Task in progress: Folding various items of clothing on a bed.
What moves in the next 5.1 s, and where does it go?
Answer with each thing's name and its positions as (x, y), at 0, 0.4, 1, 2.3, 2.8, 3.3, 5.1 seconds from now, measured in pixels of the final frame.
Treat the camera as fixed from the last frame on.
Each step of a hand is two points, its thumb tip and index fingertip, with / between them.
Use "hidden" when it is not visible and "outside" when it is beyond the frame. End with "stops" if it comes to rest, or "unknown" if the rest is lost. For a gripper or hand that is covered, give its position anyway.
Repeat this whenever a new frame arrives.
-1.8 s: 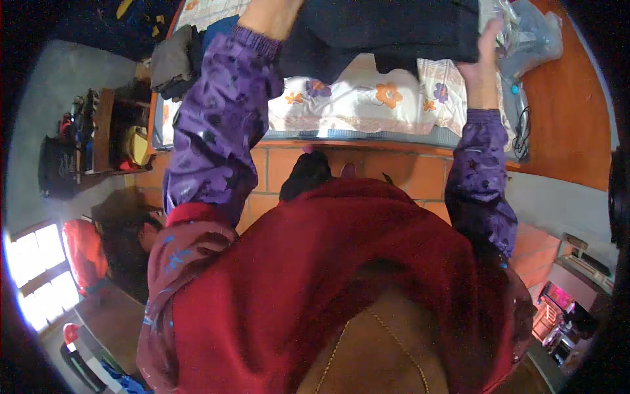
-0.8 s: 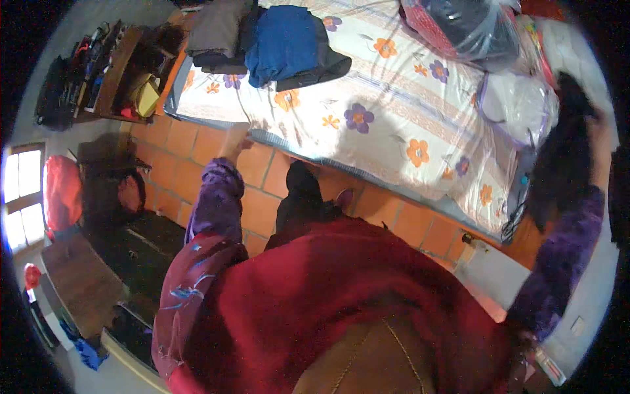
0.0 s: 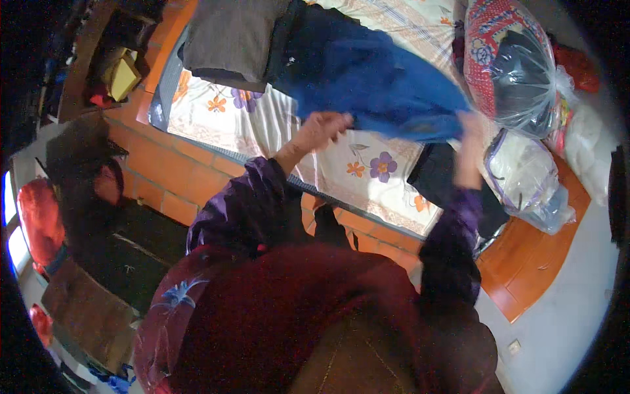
blue garment: (384, 91) (547, 210) (520, 164) stops
black buttoned garment: (300, 44) (330, 67) (356, 68) (470, 181) (470, 181) (470, 181) hidden
grey-brown garment: (232, 37) (232, 37) (232, 37) (232, 7) (502, 137) (500, 222) (500, 222)
black garment: (271, 50) (271, 50) (271, 50) (271, 50) (259, 34) (255, 19) (483, 155)
left hand: (339, 119)/(335, 123) (306, 87)/(294, 83) (343, 97)/(345, 101) (222, 44)/(218, 39) (194, 47)/(193, 48) (247, 39)/(244, 31) (217, 91)/(214, 76)
right hand: (456, 117)/(457, 112) (566, 239)/(568, 233) (384, 86)/(389, 85) (245, 57)/(246, 27) (538, 159)/(545, 151) (252, 69)/(269, 38) (425, 124)/(425, 120)

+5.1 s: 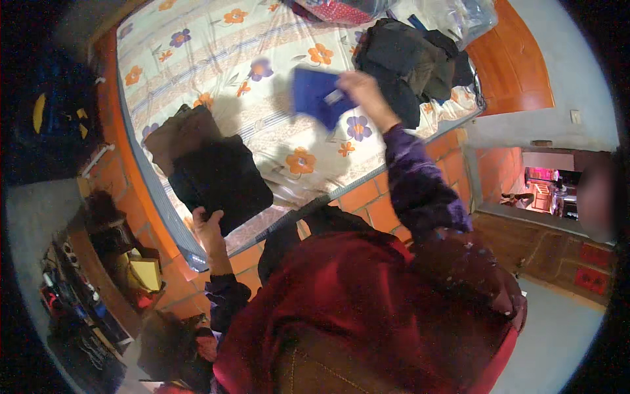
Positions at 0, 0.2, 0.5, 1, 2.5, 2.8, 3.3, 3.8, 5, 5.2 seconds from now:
small navy garment: (320, 96) (415, 50) (433, 53) hidden hidden hidden hidden hidden hidden hidden
black garment: (222, 182) (235, 177) (288, 157) (391, 58) (395, 101) stops
brown garment: (180, 136) (180, 136) (180, 136) (180, 136) (353, 41) (398, 26) (411, 57) stops
dark grey long-sleeve shirt: hidden hidden hidden hidden (194, 149) (195, 146) (216, 143) (293, 129) (329, 145) (298, 142)
left hand: (221, 213)/(208, 207) (237, 198)/(222, 189) (308, 173)/(303, 157) (248, 182)/(248, 182) (190, 187)/(185, 185) (183, 168)/(172, 168) (187, 141)/(196, 129) (262, 153)/(234, 126) (334, 10)/(355, 8) (224, 12)/(235, 9)
right hand: (342, 85)/(340, 82) (421, 71)/(421, 69) (311, 127)/(306, 120) (441, 40)/(433, 37) (411, 27)/(406, 20) (391, 59)/(393, 48) (240, 130)/(238, 135) (295, 95)/(296, 82) (381, 153)/(403, 124) (410, 100)/(413, 86)

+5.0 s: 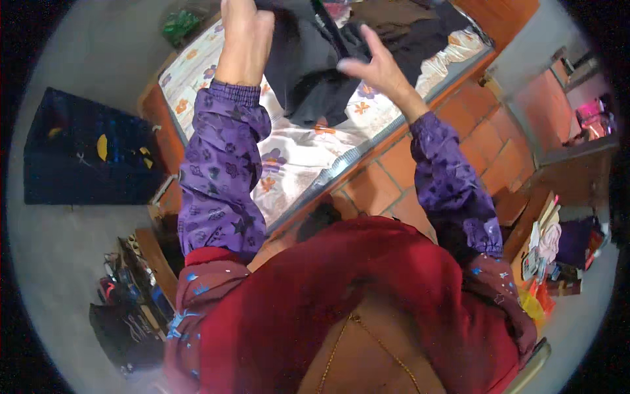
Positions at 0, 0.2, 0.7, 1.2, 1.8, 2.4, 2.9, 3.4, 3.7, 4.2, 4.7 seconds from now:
dark grey long-sleeve shirt: (307, 64) (287, 74) (284, 37) (296, 38) (246, 26) (246, 47) (261, 42) (257, 52) (263, 69) (256, 79) (266, 54)
left hand: outside (200, 6)/(207, 4) (232, 47)/(227, 47) (244, 14)/(247, 19) (174, 8)/outside (180, 45)/(186, 42) (158, 4)/(161, 10) (190, 18)/(191, 4) (211, 23)/(222, 1) (217, 39)/(219, 24) (197, 28)/(195, 26)
right hand: (345, 49)/(357, 25) (342, 1)/outside outside outside outside outside outside (243, 37)/(238, 31) (225, 10)/(222, 7) (229, 39)/(230, 37) (212, 16)/(217, 13)

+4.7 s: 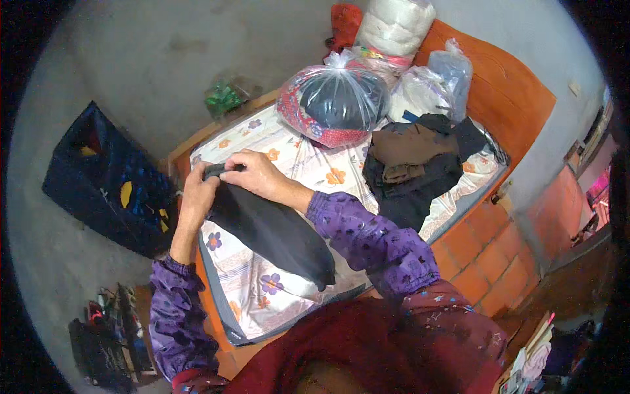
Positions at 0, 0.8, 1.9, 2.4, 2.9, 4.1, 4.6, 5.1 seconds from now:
dark grey long-sleeve shirt: (271, 231) (312, 183) (197, 160) (157, 202) (160, 217) (217, 200) (262, 270) (258, 265)
left hand: (215, 177)/(215, 171) (259, 102)/(254, 102) unknown
right hand: (227, 176)/(234, 170) (266, 111)/(269, 107) (271, 260)/(266, 256) (280, 236)/(278, 225) (324, 157)/(327, 152) (330, 125)/(323, 119) (370, 256)/(364, 251) (356, 216)/(346, 212)

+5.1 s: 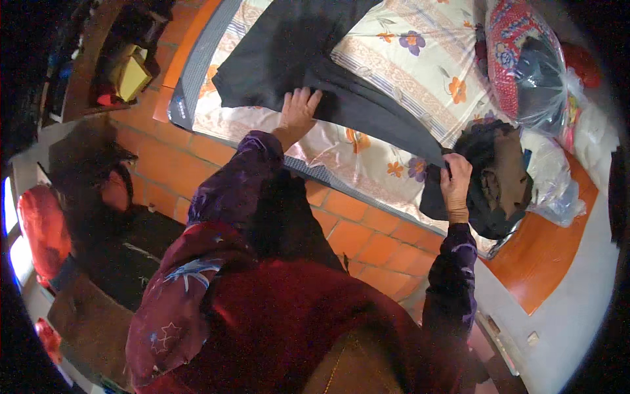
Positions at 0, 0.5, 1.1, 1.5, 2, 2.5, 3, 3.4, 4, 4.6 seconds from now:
dark grey long-sleeve shirt: (300, 59) (299, 71) (299, 72) (312, 68) (306, 70) (322, 68) (296, 65) (307, 49) (300, 29) (294, 43)
left hand: (312, 117)/(319, 95) (312, 106)/(313, 97) (302, 104)/(308, 98) (299, 107)/(304, 101) (300, 107)/(305, 103) (296, 95)/(301, 90) (301, 112)/(310, 95) (311, 120)/(312, 97) (286, 87)/(287, 86) (239, 78)/(233, 72)
right hand: (446, 169)/(449, 157) (456, 155)/(454, 140) (388, 163)/(396, 152) (412, 160)/(416, 158) (422, 155)/(426, 157) (441, 159)/(443, 161) (410, 165)/(412, 164) (466, 157)/(465, 148) outside (316, 82)/(304, 65)

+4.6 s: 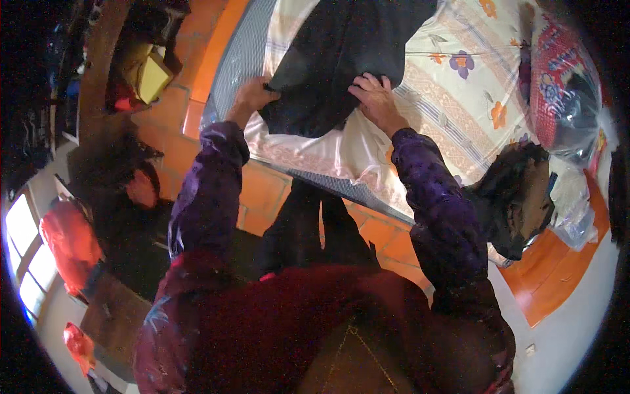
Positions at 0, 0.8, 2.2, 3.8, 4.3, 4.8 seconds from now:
dark grey long-sleeve shirt: (340, 59) (373, 55) outside outside outside outside
floral bed sheet: (433, 108) (433, 108) (381, 72) (382, 22) (352, 41) (361, 60)
left hand: (279, 95)/(270, 86) (269, 34)/(278, 40) (225, 139)/(220, 142) unknown
right hand: (363, 105)/(352, 86) (375, 98)/(373, 86) unknown

